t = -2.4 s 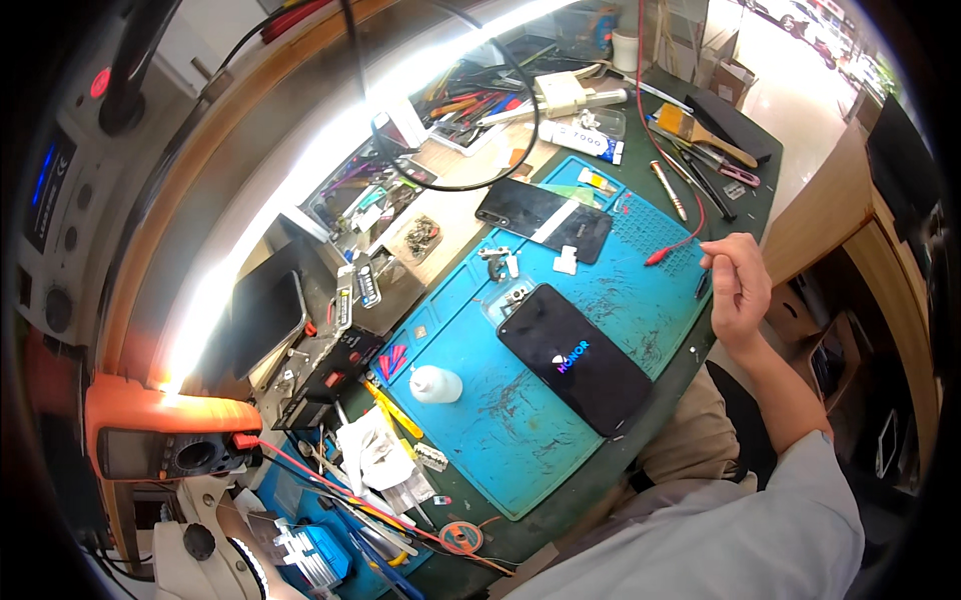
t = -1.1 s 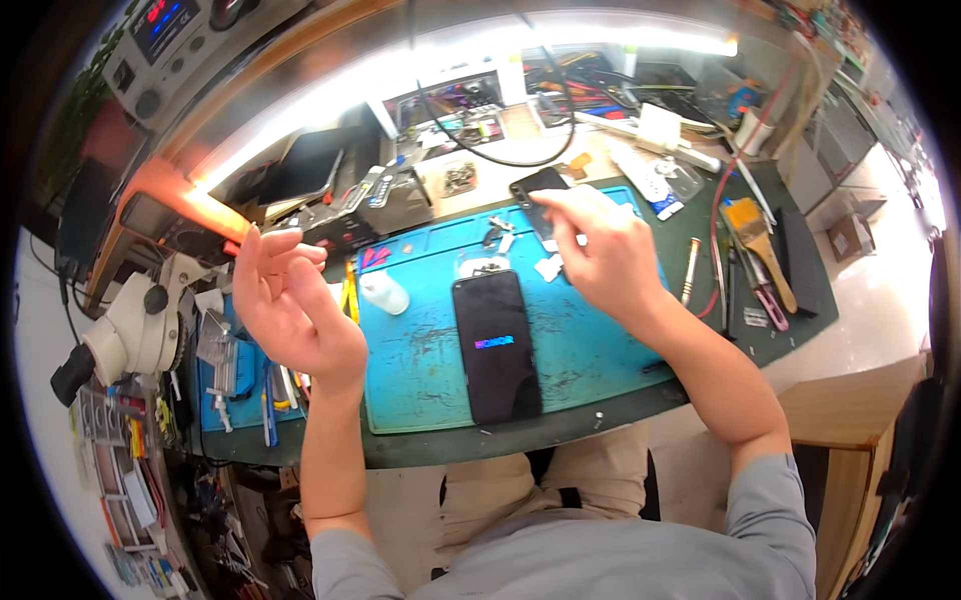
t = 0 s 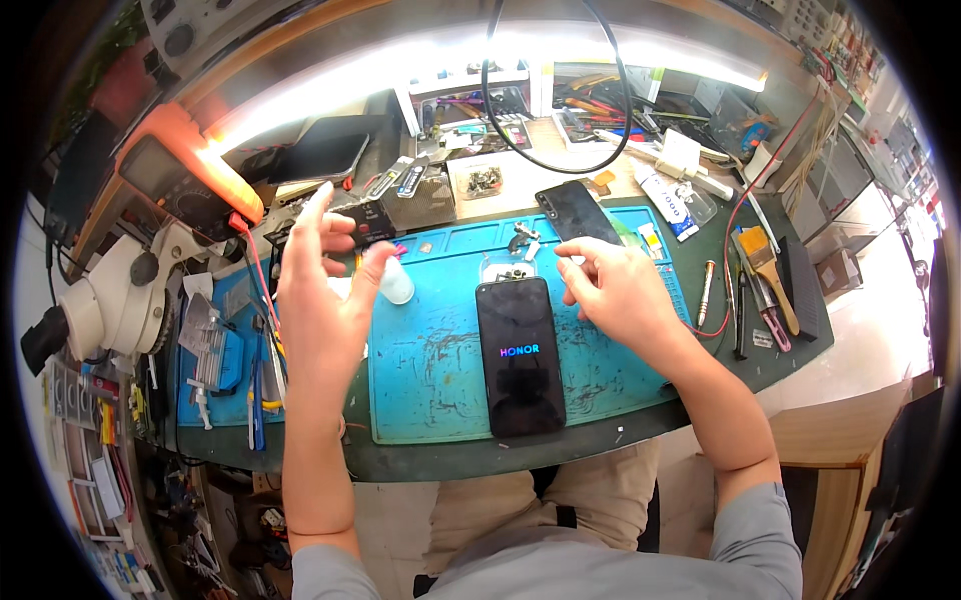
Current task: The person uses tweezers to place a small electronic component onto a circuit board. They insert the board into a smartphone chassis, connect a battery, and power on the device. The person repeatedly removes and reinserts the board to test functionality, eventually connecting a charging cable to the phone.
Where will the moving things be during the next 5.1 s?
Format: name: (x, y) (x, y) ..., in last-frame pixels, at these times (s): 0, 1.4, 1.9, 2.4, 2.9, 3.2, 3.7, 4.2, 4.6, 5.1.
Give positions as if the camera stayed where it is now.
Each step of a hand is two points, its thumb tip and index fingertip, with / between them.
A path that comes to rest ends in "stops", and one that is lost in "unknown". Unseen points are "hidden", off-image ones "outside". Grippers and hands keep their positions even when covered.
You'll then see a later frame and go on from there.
black Honor smartphone with open back: (520, 355) (532, 379) (548, 382) (525, 332) (508, 331) (492, 312) stops
left hand: (376, 243)/(337, 188) (505, 449)/(529, 285) (528, 466)/(577, 376) (474, 309)/(552, 300) (439, 290)/(545, 305) (422, 280)/(526, 280) (420, 279)/(519, 277) (424, 278)/(527, 282) (414, 283)/(520, 285) (428, 278)/(516, 285)
right hand: (565, 269)/(565, 264) (590, 351)/(575, 354) (578, 341)/(564, 327) (595, 237)/(568, 251) (571, 235)/(554, 261) (542, 207)/(531, 250) (557, 244)/(528, 230) (555, 249)/(534, 225) (547, 256)/(529, 224) (536, 257)/(521, 226)

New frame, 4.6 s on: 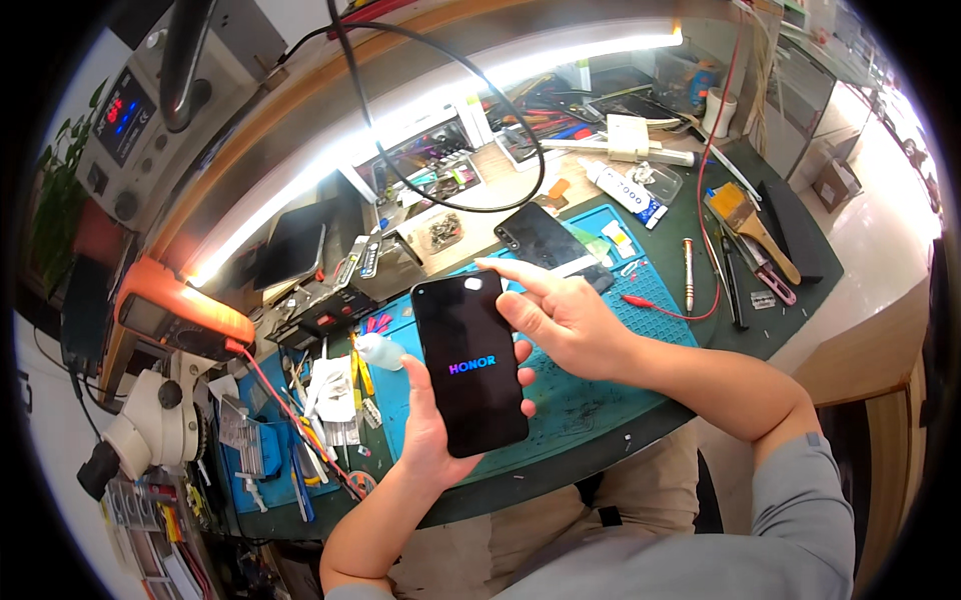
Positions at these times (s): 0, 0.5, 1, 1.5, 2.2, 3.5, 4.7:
black Honor smartphone with open back: (470, 364) (468, 364) (473, 363) (475, 366) (480, 330) (467, 328) (484, 336)
left hand: (393, 355)/(495, 326) (406, 346)/(490, 328) (411, 346)/(497, 326) (409, 348)/(499, 328) (482, 387)/(474, 325) (493, 377)/(481, 323) (495, 382)/(499, 333)
right hand: (501, 301)/(486, 267) (492, 304)/(480, 271) (501, 301)/(487, 267) (508, 308)/(488, 267) (517, 284)/(486, 264) (498, 318)/(494, 318) (507, 285)/(511, 311)

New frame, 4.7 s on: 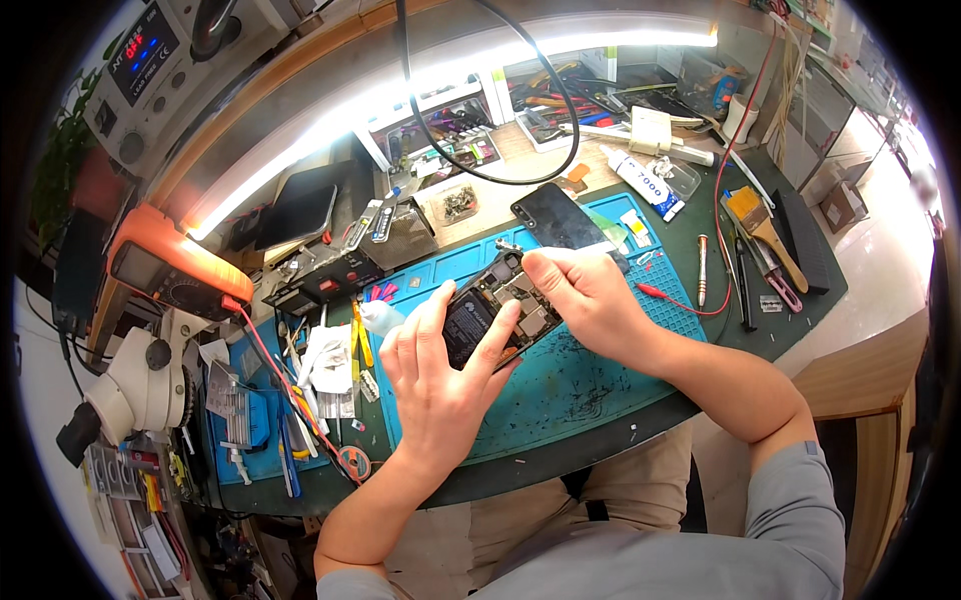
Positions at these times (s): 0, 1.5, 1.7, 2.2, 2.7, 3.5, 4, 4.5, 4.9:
black Honor smartphone with open back: (497, 312) (487, 343) stops
left hand: (502, 361)/(514, 309) (412, 321)/(507, 307) (405, 322)/(504, 305) (412, 318)/(508, 308) stops
right hand: (527, 261)/(526, 289) (527, 265)/(504, 246) (519, 273)/(501, 242) stops

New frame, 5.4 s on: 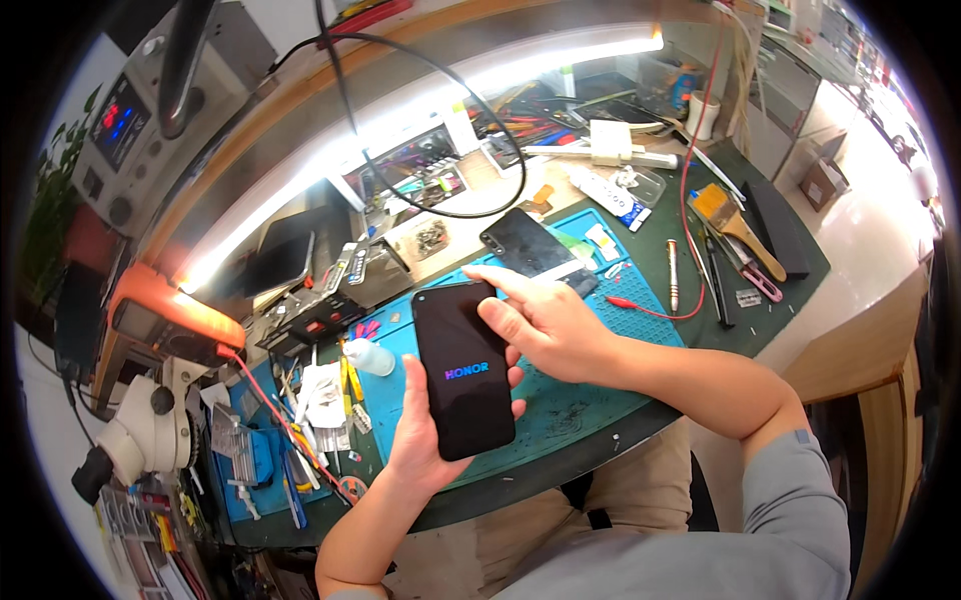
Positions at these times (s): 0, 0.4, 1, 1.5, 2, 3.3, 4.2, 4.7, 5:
black Honor smartphone with open back: (464, 371) (464, 372) (453, 359) (459, 364) (468, 356) (454, 334) (440, 357) stops
white and blue glue tube: (611, 198) (611, 198) (587, 142) hidden hidden hidden hidden hidden hidden
left hand: (398, 356)/(483, 334) (403, 354)/(487, 336) (388, 346)/(475, 325) (394, 349)/(484, 332) (405, 342)/(490, 321) (392, 332)/(479, 298) (370, 345)/(465, 318) stops
right hand: (484, 306)/(471, 275) (528, 241)/(528, 229) (585, 118)/(597, 103) (552, 37)/(560, 33) (570, 77)/(577, 72) (505, 243)/(485, 271) (489, 317)/(479, 334) (488, 317)/(486, 338) (487, 318)/(489, 340)

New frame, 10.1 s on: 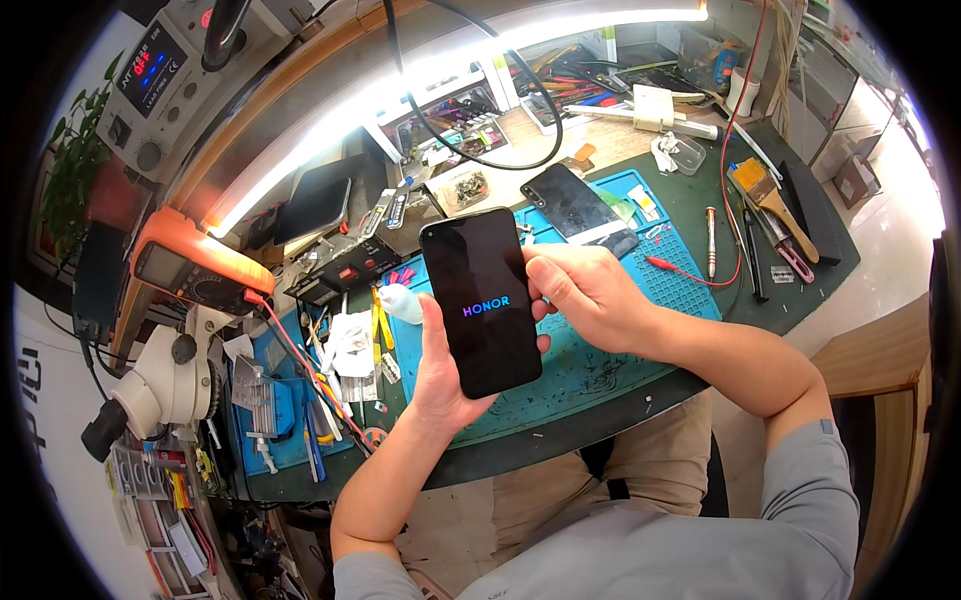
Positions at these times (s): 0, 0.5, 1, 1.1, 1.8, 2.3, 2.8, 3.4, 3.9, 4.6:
black Honor smartphone with open back: (483, 304) (482, 304) (466, 296) (479, 285) (504, 321) (507, 344) (505, 346) (507, 332) stops
right hand: (532, 260)/(540, 296) (530, 261)/(533, 289) (535, 255)/(504, 248) (540, 253)/(498, 260) (521, 281)/(513, 273) (518, 292)/(504, 276) (515, 291)/(499, 272) (518, 296)/(496, 262) (526, 300)/(499, 265) (525, 302)/(500, 267)

